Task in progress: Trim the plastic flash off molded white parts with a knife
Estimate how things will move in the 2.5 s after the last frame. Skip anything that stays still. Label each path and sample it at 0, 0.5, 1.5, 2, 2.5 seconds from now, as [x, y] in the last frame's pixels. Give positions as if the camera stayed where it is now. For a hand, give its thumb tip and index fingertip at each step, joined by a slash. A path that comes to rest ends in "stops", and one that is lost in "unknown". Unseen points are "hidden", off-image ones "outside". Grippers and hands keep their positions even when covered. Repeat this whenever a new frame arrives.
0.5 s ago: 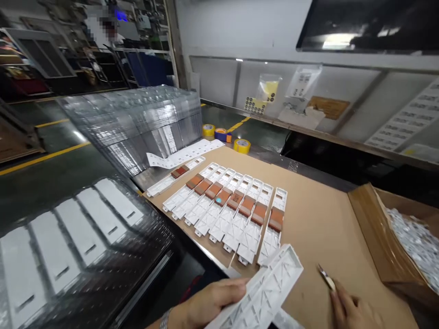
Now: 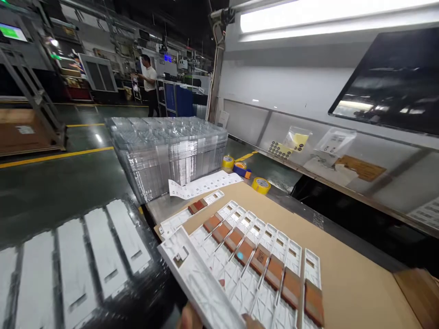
white ribbed plastic panel: [227, 307] [193, 245] [200, 253] [199, 269] [197, 266]
orange-brown taped block: [212, 222] [209, 229] [201, 250] [198, 282] hidden

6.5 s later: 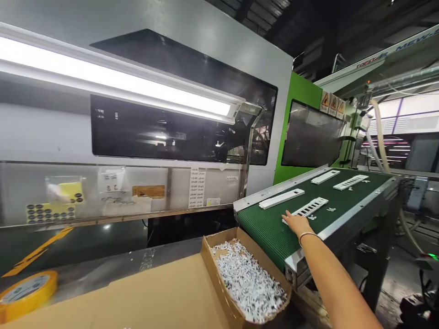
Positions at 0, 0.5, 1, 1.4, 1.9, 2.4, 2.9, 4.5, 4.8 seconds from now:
white plastic strip with square holes: [308, 209] [206, 325] outside outside outside outside outside hidden outside
right hand: [283, 222]/[284, 216] outside outside outside outside outside outside outside outside

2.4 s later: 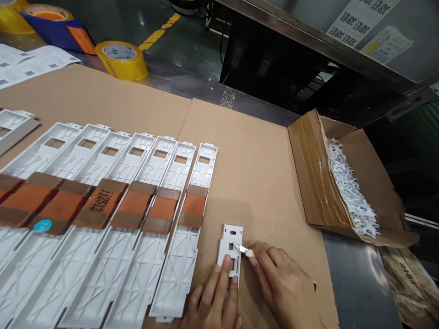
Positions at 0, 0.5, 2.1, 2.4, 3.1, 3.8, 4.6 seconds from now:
trimming knife with cream handle: [250, 253] [248, 249] [246, 182] [257, 186] [243, 276] [270, 288] outside
white plastic strip with square holes: [228, 270] [229, 269] hidden [228, 267] [228, 269] [228, 272] [275, 290]
right hand: [255, 257]/[251, 251] [256, 255]/[251, 251] [240, 224]/[247, 232] [239, 233]/[243, 233] [242, 264]/[230, 242] [258, 268]/[253, 252] outside/[356, 319]

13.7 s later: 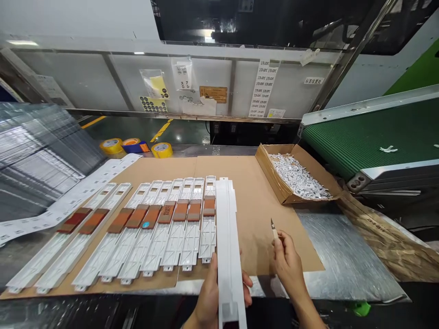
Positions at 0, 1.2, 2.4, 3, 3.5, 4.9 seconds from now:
trimming knife with cream handle: [276, 237] outside outside [257, 303] [254, 301] [316, 294]
white ribbed plastic panel: [228, 256] [193, 247] [195, 245] [175, 240] [174, 242] [226, 269]
left hand: [216, 250]/[242, 251] [187, 236]/[200, 222] [189, 236]/[203, 221] [201, 251]/[192, 239] [202, 252]/[188, 245] [217, 291]/[225, 293]
right hand: [276, 240]/[272, 233] outside outside [257, 321]/[250, 294] [252, 318]/[248, 292] [288, 287]/[293, 259]

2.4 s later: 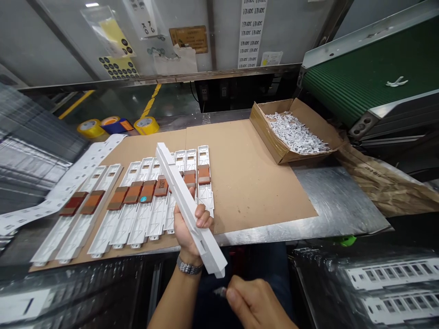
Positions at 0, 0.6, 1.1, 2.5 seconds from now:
trimming knife with cream handle: [222, 292] [249, 247] [246, 246] [308, 233]
white ribbed plastic panel: [190, 208] [165, 205] [164, 207] [221, 224]
left hand: [184, 202]/[195, 186] [192, 211]/[185, 203] [193, 212]/[182, 210] [211, 242]/[221, 243]
right hand: [226, 287]/[240, 308] [254, 261]/[246, 242] [249, 259]/[245, 240] [282, 232]/[287, 208]

